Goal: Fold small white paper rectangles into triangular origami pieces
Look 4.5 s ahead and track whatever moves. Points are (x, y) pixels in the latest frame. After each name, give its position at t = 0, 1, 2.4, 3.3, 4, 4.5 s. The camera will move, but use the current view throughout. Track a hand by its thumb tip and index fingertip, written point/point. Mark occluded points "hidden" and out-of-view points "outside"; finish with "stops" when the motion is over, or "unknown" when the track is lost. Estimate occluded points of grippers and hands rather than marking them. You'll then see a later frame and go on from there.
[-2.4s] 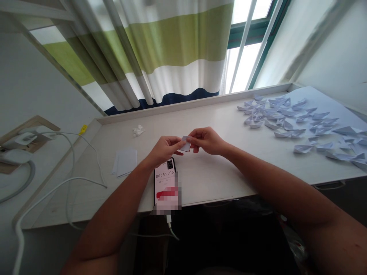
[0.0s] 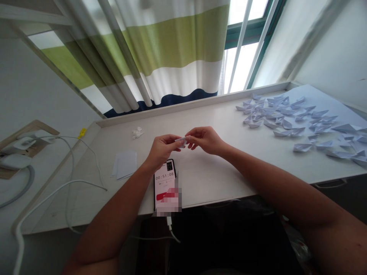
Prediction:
left hand: (187, 141)/(184, 140) (189, 141)/(186, 143) (185, 136)/(182, 138) (181, 135)/(178, 138) (182, 135)/(178, 139) (185, 137)/(176, 138)
right hand: (182, 139)/(185, 141) (183, 136)/(189, 144) (183, 141)/(187, 148) (183, 141)/(183, 140) (182, 146)/(178, 144) (180, 142)/(185, 142)

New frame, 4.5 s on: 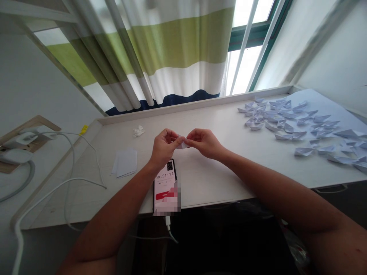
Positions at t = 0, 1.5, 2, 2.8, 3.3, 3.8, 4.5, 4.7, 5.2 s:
small white folded paper: (183, 143) (185, 149) (187, 150) (183, 146) (183, 144) (189, 144) (186, 141) (188, 139) (184, 139)
left hand: (187, 137)/(177, 137) (188, 142)/(187, 145) (189, 141)/(186, 146) (186, 137)/(181, 143) (187, 141)/(184, 138) (191, 146)/(190, 139) (189, 143)/(186, 139) (189, 142)/(189, 136) (190, 142)/(188, 136)
right hand: (181, 142)/(186, 142) (183, 147)/(190, 145) (182, 147)/(190, 146) (184, 152)/(180, 144) (185, 152)/(182, 148) (184, 142)/(188, 138) (185, 135)/(191, 142) (184, 136)/(190, 141) (183, 142)/(182, 139)

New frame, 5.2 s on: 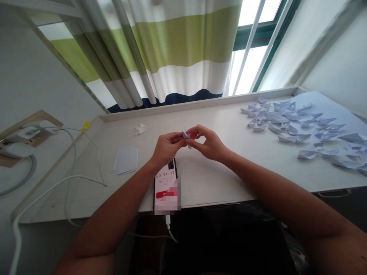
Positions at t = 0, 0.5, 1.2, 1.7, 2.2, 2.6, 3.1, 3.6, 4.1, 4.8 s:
small white folded paper: (186, 137) (186, 133) (186, 133) (187, 135) (188, 137) (186, 133) (186, 135) (185, 136) (185, 137) (185, 129)
left hand: (192, 141)/(190, 135) (192, 141)/(194, 133) (189, 135)/(186, 132) (189, 137)/(185, 139) (189, 135)/(185, 140) (188, 134)/(183, 131) (191, 138)/(186, 138) (190, 139)/(186, 138) (189, 138)/(185, 137) (184, 133)/(181, 130)
right hand: (184, 141)/(184, 138) (187, 140)/(182, 139) (185, 137)/(188, 137) (187, 134)/(189, 139) (186, 135)/(190, 143) (189, 133)/(191, 134) (189, 133)/(190, 136) (186, 137)/(188, 134) (188, 133)/(188, 139) (190, 131)/(190, 131)

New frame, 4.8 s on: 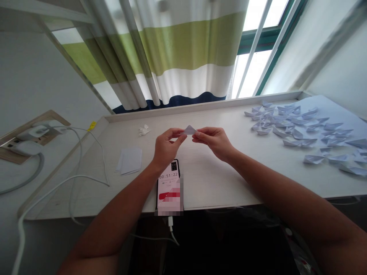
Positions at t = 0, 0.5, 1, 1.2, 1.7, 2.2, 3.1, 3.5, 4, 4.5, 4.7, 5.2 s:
small white folded paper: (189, 131) (191, 132) (192, 133) (190, 133) (195, 142) (198, 144) (189, 137) (189, 135) (189, 135) (190, 132) stops
left hand: (188, 135)/(185, 132) (188, 137)/(188, 133) (189, 135)/(187, 134) (188, 135)/(184, 133) (193, 142)/(190, 139) (194, 145)/(194, 143) (188, 138)/(184, 133) (188, 138)/(182, 134) (189, 136)/(180, 133) (189, 135)/(185, 136) (189, 135)/(185, 131) (190, 135)/(187, 133)
right hand: (194, 133)/(193, 134) (192, 135)/(189, 130) (194, 133)/(191, 131) (192, 134)/(190, 133) (190, 135)/(194, 142) (191, 139)/(195, 143) (192, 139)/(192, 138) (191, 138)/(193, 135) (192, 134)/(198, 135) (193, 133)/(195, 136) (195, 132)/(199, 132) (195, 127)/(194, 133)

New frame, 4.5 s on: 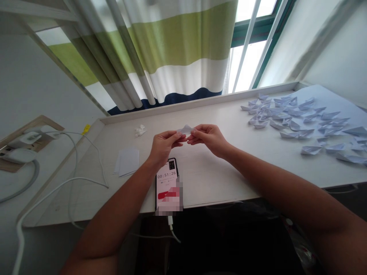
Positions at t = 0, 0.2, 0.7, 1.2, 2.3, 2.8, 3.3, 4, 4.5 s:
small white folded paper: (186, 130) (187, 131) (189, 131) (185, 133) (187, 136) (186, 130) (186, 136) (189, 134) (189, 137)
left hand: (184, 133)/(181, 134) (185, 133)/(181, 129) (185, 133)/(183, 131) (181, 129)/(185, 135) (190, 140)/(189, 145) (185, 131)/(187, 140) (190, 141)/(186, 127) (190, 140)/(189, 131) (193, 147)/(193, 133)
right hand: (189, 130)/(191, 133) (190, 129)/(195, 129) (191, 125)/(190, 131) (188, 133)/(189, 136) (189, 136)/(191, 140) (189, 137)/(185, 132) (186, 135)/(190, 142) (186, 138)/(190, 140) (188, 137)/(188, 139)

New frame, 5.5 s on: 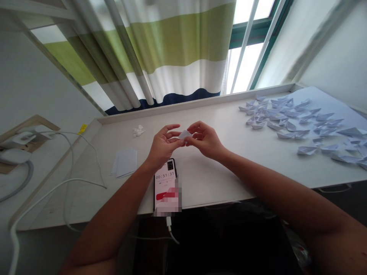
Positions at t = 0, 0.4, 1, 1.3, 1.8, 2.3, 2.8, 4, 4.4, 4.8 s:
left hand: (189, 141)/(181, 127) (192, 144)/(186, 134) (191, 141)/(187, 147) (186, 137)/(185, 139) (185, 136)/(184, 137) (189, 142)/(185, 135) (186, 137)/(182, 134) (188, 139)/(184, 131) (189, 139)/(188, 138) (187, 137)/(185, 138)
right hand: (182, 140)/(188, 132) (182, 138)/(187, 131) (190, 127)/(188, 134) (184, 144)/(179, 138) (185, 141)/(183, 139) (186, 136)/(186, 136) (186, 136)/(186, 136) (185, 136)/(188, 138) (185, 139)/(191, 130) (184, 139)/(187, 138)

